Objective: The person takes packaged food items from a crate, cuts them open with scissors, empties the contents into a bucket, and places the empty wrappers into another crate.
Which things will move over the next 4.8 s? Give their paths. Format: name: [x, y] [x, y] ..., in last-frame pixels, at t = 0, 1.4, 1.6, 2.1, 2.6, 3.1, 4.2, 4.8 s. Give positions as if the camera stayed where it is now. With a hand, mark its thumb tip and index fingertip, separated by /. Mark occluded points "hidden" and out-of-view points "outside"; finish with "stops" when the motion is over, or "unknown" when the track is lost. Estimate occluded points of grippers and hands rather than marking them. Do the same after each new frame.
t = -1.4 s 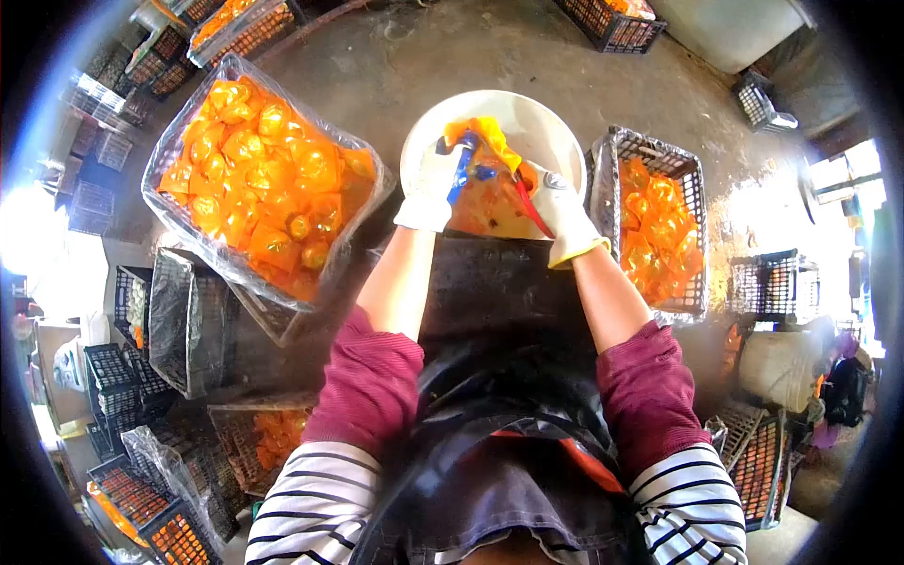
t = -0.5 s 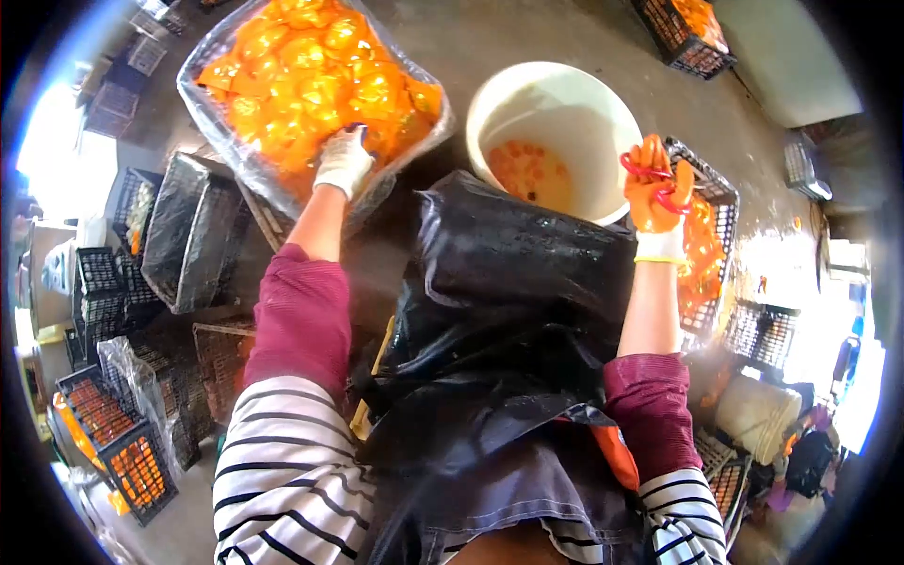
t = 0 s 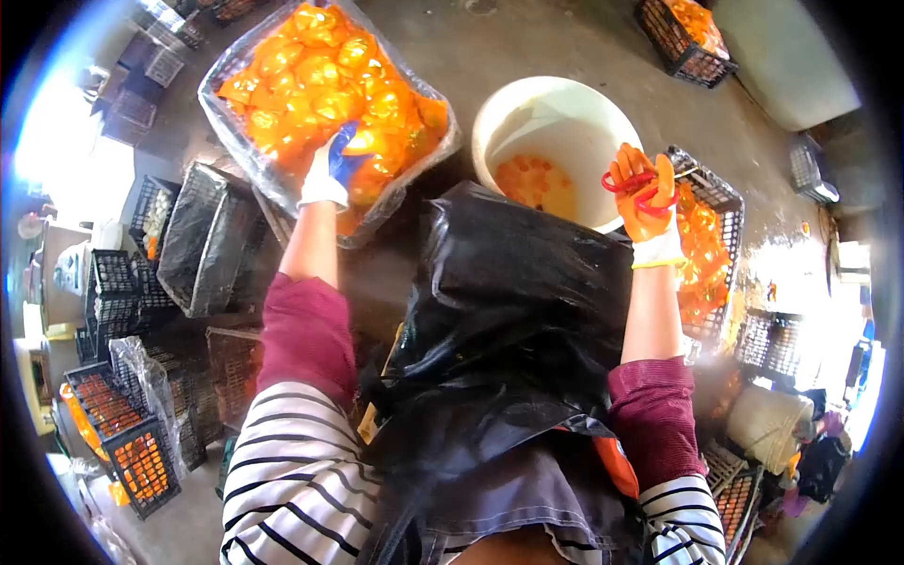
red-handled scissors: [640, 188] [593, 193] [624, 177] [594, 175] [577, 192] [583, 182] [580, 183] [584, 176]
orange food packet: [364, 141] [567, 125] [466, 84] [461, 93] [547, 127] [559, 122] [567, 135] [570, 123]
left hand: [345, 125]/[355, 121] [568, 136]/[567, 122] [478, 84]/[474, 76] [456, 95]/[461, 101] [533, 109]/[541, 108] [548, 143]/[547, 136] [536, 137]/[535, 134] [551, 134]/[542, 133]
right hand: [670, 165]/[643, 156] [580, 165]/[566, 156] [630, 153]/[599, 149] [581, 164]/[572, 157] [564, 189]/[559, 177] [569, 178]/[568, 177] stops

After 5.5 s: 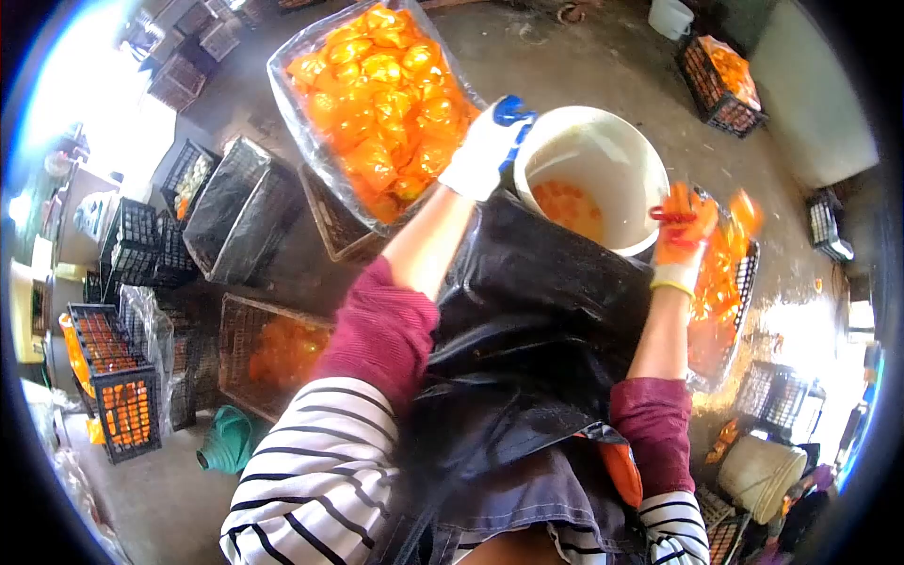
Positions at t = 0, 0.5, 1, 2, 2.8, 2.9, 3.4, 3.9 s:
red-handled scissors: [679, 218] [659, 212] [659, 208] [621, 200] [608, 201] [607, 204] [607, 205] [613, 200]
orange food packet: hidden hidden [452, 123] [593, 139] [589, 152] [592, 160] [592, 163] [601, 150]
left hand: [523, 126]/[519, 116] [384, 165]/[391, 154] [442, 97]/[451, 93] [582, 143]/[584, 138] [561, 165]/[560, 163] [558, 167]/[557, 164] [564, 159]/[560, 148] [597, 151]/[595, 150]
right hand: [700, 199]/[683, 189] [685, 192]/[660, 181] [664, 185]/[644, 181] [612, 196]/[607, 200] [597, 199]/[604, 200] [598, 201]/[602, 201] [601, 205]/[604, 206] [601, 198]/[601, 199]

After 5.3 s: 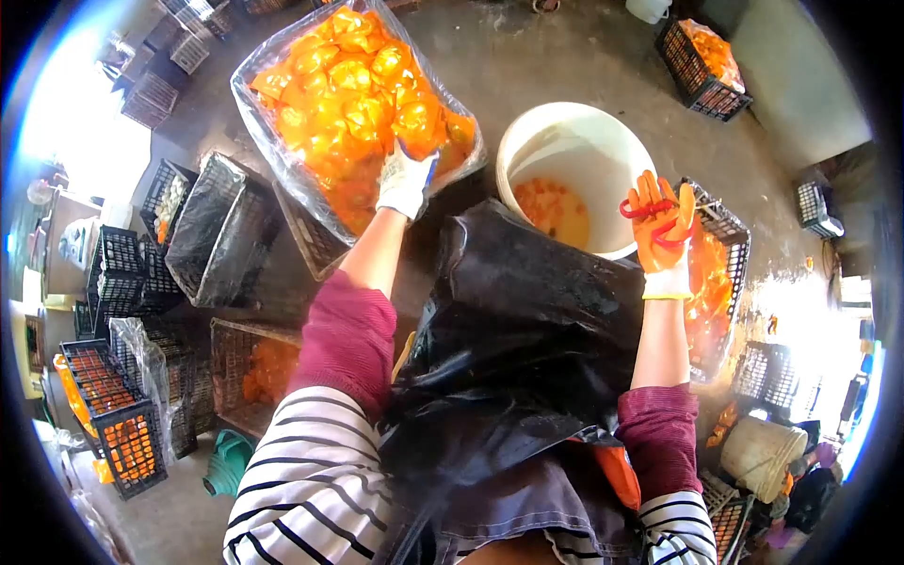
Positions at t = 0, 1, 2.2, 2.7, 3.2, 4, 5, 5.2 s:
red-handled scissors: [658, 218] [644, 206] [627, 208] [621, 208] [611, 205] [615, 202] [598, 202] [599, 202]
orange food packet: hidden hidden hidden hidden [355, 167] [495, 139] [567, 141] [576, 143]
left hand: [439, 153]/[398, 134] [334, 111]/[343, 100] [390, 205]/[389, 191] [419, 194]/[396, 186] [335, 155]/[352, 145] [508, 146]/[499, 128] [569, 134]/[572, 123] [574, 155]/[572, 132]
right hand: [692, 193]/[662, 181] [647, 184]/[628, 177] [628, 193]/[606, 190] [626, 192]/[604, 188] [606, 191]/[592, 190] [606, 193]/[596, 189] [588, 206]/[585, 193] [591, 204]/[588, 196]

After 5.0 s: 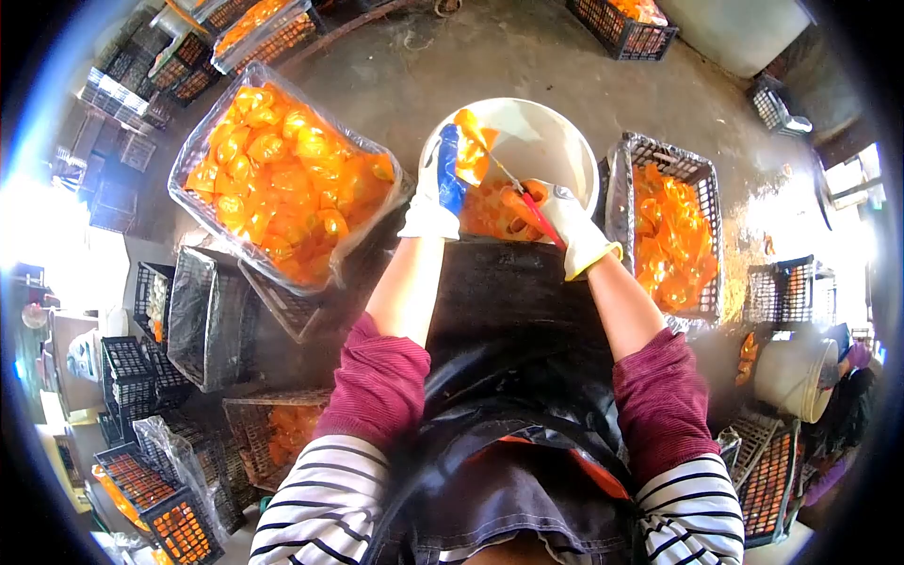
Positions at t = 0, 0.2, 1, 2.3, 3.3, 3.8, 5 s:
red-handled scissors: [524, 195] [526, 194] [529, 193] [534, 187] [601, 185] [583, 184] [529, 193]
orange food packet: [472, 145] [482, 145] [501, 151] [496, 144] hidden hidden hidden
strip of orange food packets: hidden hidden hidden hidden hidden [305, 217] [422, 145]
left hand: [471, 139]/[474, 126] [482, 158]/[476, 134] [493, 168]/[494, 154] [480, 153]/[480, 146] [351, 210]/[315, 212] [307, 210]/[315, 204] [466, 142]/[467, 127]
right hand: [512, 203]/[509, 189] [517, 199]/[515, 191] [517, 202]/[522, 193] [528, 183]/[519, 183] [628, 158]/[594, 147] [596, 151]/[570, 152] [515, 203]/[512, 188]

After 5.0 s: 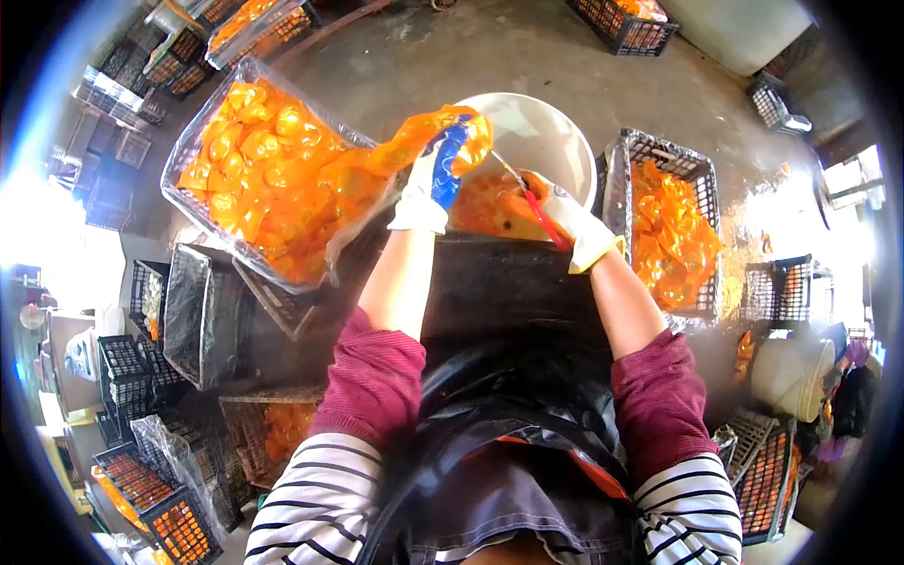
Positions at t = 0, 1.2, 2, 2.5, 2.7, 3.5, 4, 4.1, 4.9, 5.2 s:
red-handled scissors: [525, 191] [524, 192] [527, 188] [533, 186] [551, 174] [592, 139] [704, 172] [732, 193] [701, 274] [677, 259]
strip of orange food packets: [417, 141] [461, 143] [470, 141] [476, 136] [491, 127] [521, 115] [632, 97] [669, 124] [678, 242] [671, 226]
left hand: [461, 138]/[462, 122] [482, 178]/[469, 164] [479, 141]/[474, 135] [485, 136]/[482, 128] [455, 135]/[453, 123] [502, 154]/[491, 139] [496, 164]/[505, 155] [495, 173]/[503, 163] [477, 165]/[483, 162] [486, 175]/[492, 168]
right hand: [512, 201]/[509, 185] [507, 192]/[510, 184] [518, 178]/[509, 177] [524, 176]/[515, 174] [536, 167]/[525, 164] [583, 97]/[538, 107] [715, 126]/[675, 116] [745, 160]/[714, 146] [700, 265]/[698, 265] [679, 259]/[672, 257]

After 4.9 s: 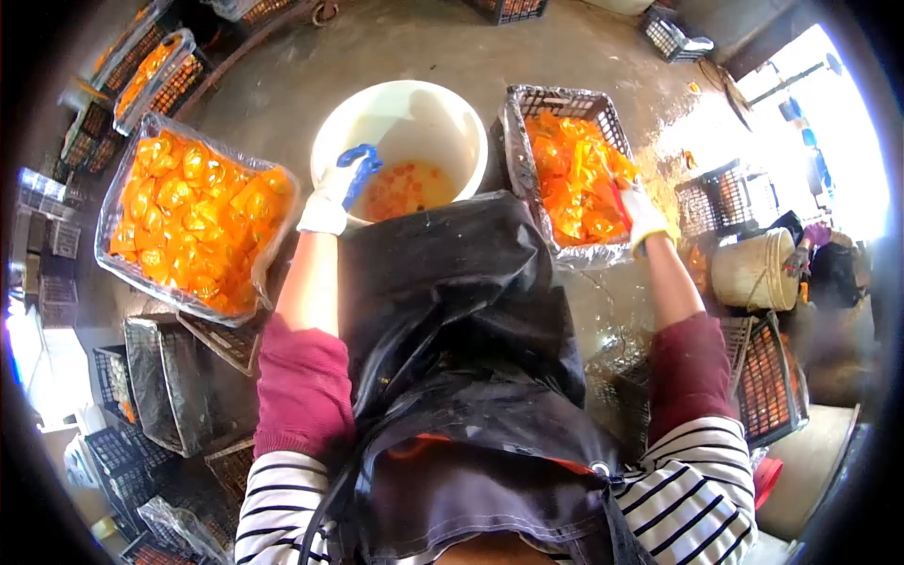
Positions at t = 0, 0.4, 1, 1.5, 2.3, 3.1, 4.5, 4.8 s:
red-handled scissors: [619, 195] [592, 191] [561, 165] [622, 207] [446, 116] [447, 143] [426, 138] [420, 139]
strip of orange food packets: [586, 172] [578, 162] [549, 138] hidden hidden hidden hidden hidden
left hand: [364, 153]/[371, 149] [373, 159]/[379, 152] [410, 153]/[411, 152] [263, 153]/[263, 145] [190, 197]/[189, 199] [168, 156]/[162, 147] [348, 294]/[340, 284] [352, 295]/[347, 289]
right hand: [614, 187]/[613, 188] [594, 190]/[587, 191] [565, 174]/[566, 175] [632, 185]/[620, 183] [440, 99]/[430, 105] [430, 138]/[427, 130] [413, 139]/[420, 135] [403, 144]/[413, 138]

